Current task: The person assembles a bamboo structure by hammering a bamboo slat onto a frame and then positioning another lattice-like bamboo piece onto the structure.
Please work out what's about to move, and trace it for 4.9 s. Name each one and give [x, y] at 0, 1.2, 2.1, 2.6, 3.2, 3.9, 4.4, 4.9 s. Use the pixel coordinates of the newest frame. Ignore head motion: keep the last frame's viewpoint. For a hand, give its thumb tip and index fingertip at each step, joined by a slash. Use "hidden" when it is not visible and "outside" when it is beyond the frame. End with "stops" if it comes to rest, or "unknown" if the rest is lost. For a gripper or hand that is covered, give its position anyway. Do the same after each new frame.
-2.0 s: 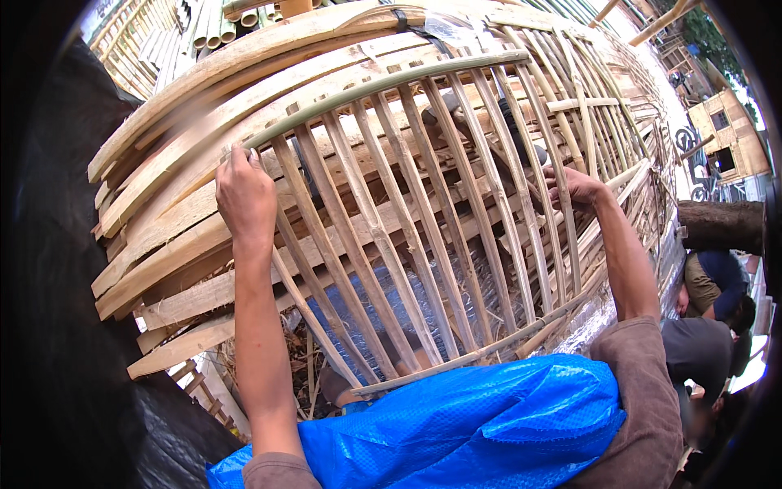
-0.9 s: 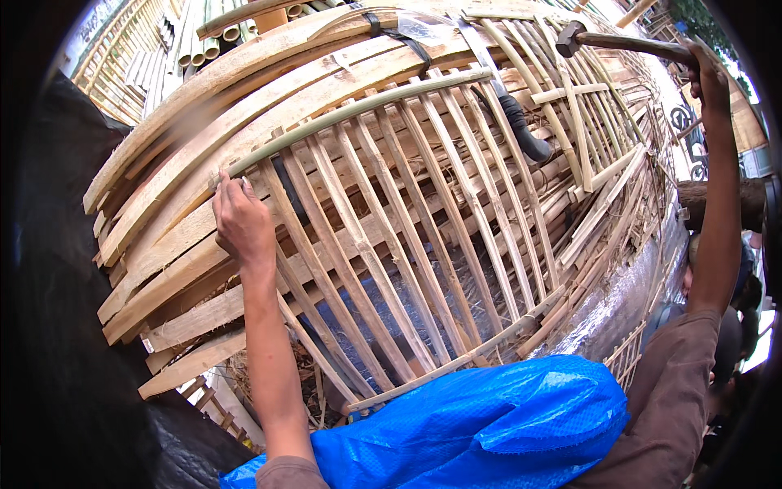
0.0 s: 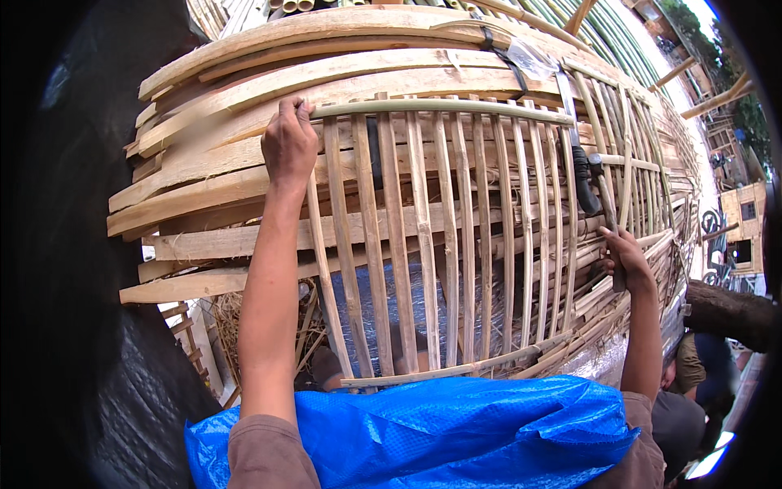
hammer with wooden handle: [606, 205] [555, 146] [551, 142] [552, 146] [539, 135] stops
bamboo lattice frame with green top slat: [450, 238] [435, 230] stops
left hand: [307, 102]/[302, 104] [321, 113]/[317, 105] [244, 131]/[238, 132] [285, 123]/[273, 101] [397, 115]/[381, 91] [390, 115]/[374, 95] stops
right hand: [608, 229]/[605, 233] [559, 184]/[570, 184] [566, 184]/[573, 180] [557, 200]/[568, 191] [562, 59]/[564, 58] [543, 66]/[546, 65] [551, 66]/[554, 69] [549, 73]/[547, 72]

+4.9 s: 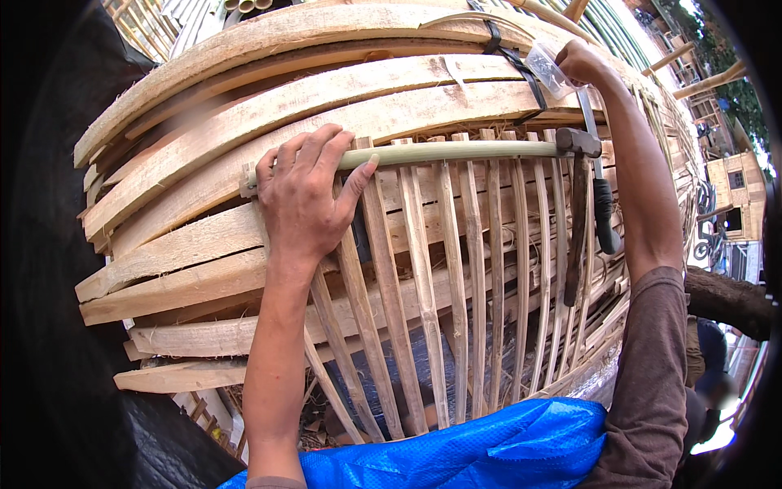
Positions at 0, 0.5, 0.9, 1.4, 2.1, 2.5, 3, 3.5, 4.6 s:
small metal nail: hidden hidden [261, 136] [247, 160] [264, 161] stops
left hand: [371, 166]/[346, 136] [319, 156]/[282, 90] [160, 171]/[201, 115] [270, 190]/[249, 155] [278, 182]/[261, 160] [278, 180]/[262, 159] [273, 178]/[254, 160] [276, 178]/[262, 162] [268, 166]/[231, 141]
right hand: [560, 72]/[557, 70] [535, 15]/[526, 7] [272, 138]/[267, 129] [258, 157]/[251, 149] [267, 160]/[264, 151] [269, 155]/[265, 147] [268, 160]/[266, 149] [275, 155]/[269, 147] [271, 163]/[272, 153]

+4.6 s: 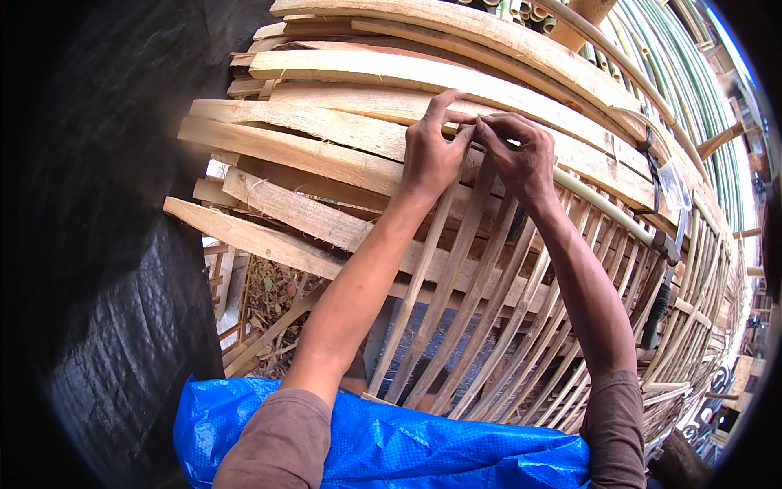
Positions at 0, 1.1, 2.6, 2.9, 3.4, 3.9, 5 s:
hammer with wooden handle: [655, 276] [655, 276] [514, 156] [515, 158] [514, 147] [525, 128] [522, 140]
left hand: [473, 129]/[461, 92] [478, 123]/[473, 116] [475, 125]/[448, 104] stops
right hand: [482, 128]/[483, 122] [633, 304]/[657, 298] [512, 207]/[524, 202] [515, 203]/[526, 197] [518, 203]/[531, 197] [519, 194]/[531, 190] [518, 196]/[528, 196]

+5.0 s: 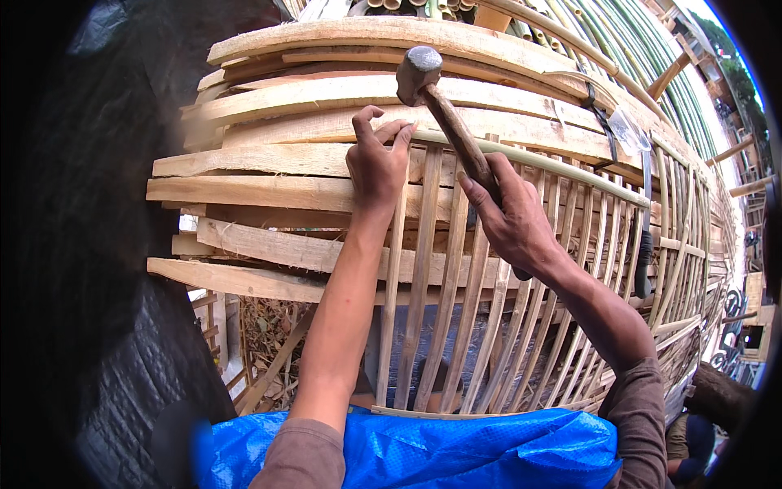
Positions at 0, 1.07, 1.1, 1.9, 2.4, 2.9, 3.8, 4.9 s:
hammer with wooden handle: [455, 128] [465, 158] [465, 158] [463, 156] [462, 155] [463, 155] [464, 139] [457, 132]
left hand: [413, 128]/[382, 115] [429, 156]/[407, 139] [428, 150]/[406, 134] [402, 120]/[393, 120] [414, 127]/[402, 120] [413, 131]/[410, 123] [416, 132]/[395, 105] [413, 131]/[386, 107]
right hand: [466, 182]/[478, 180] [468, 202]/[486, 203] [469, 202]/[486, 202] [469, 200]/[485, 203] [468, 201]/[485, 203] [469, 200]/[485, 204] [467, 188]/[480, 194] [462, 185]/[478, 188]

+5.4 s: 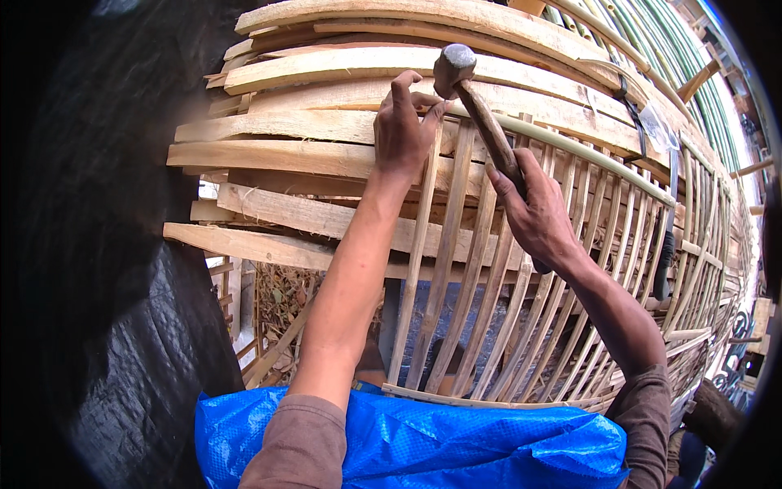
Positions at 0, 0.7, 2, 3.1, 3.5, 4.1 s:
hammer with wooden handle: [484, 122] [505, 130] [506, 127] [501, 97] [500, 105] [492, 126]
left hand: [443, 103]/[418, 79] [454, 130]/[415, 94] [446, 119]/[442, 102] [446, 120]/[439, 101] [447, 120]/[436, 102] [451, 127]/[438, 103]
right hand: [495, 170]/[510, 173] [507, 169]/[516, 172] [509, 166]/[515, 169] [504, 155]/[515, 153] [502, 162]/[512, 157] [500, 171]/[512, 170]

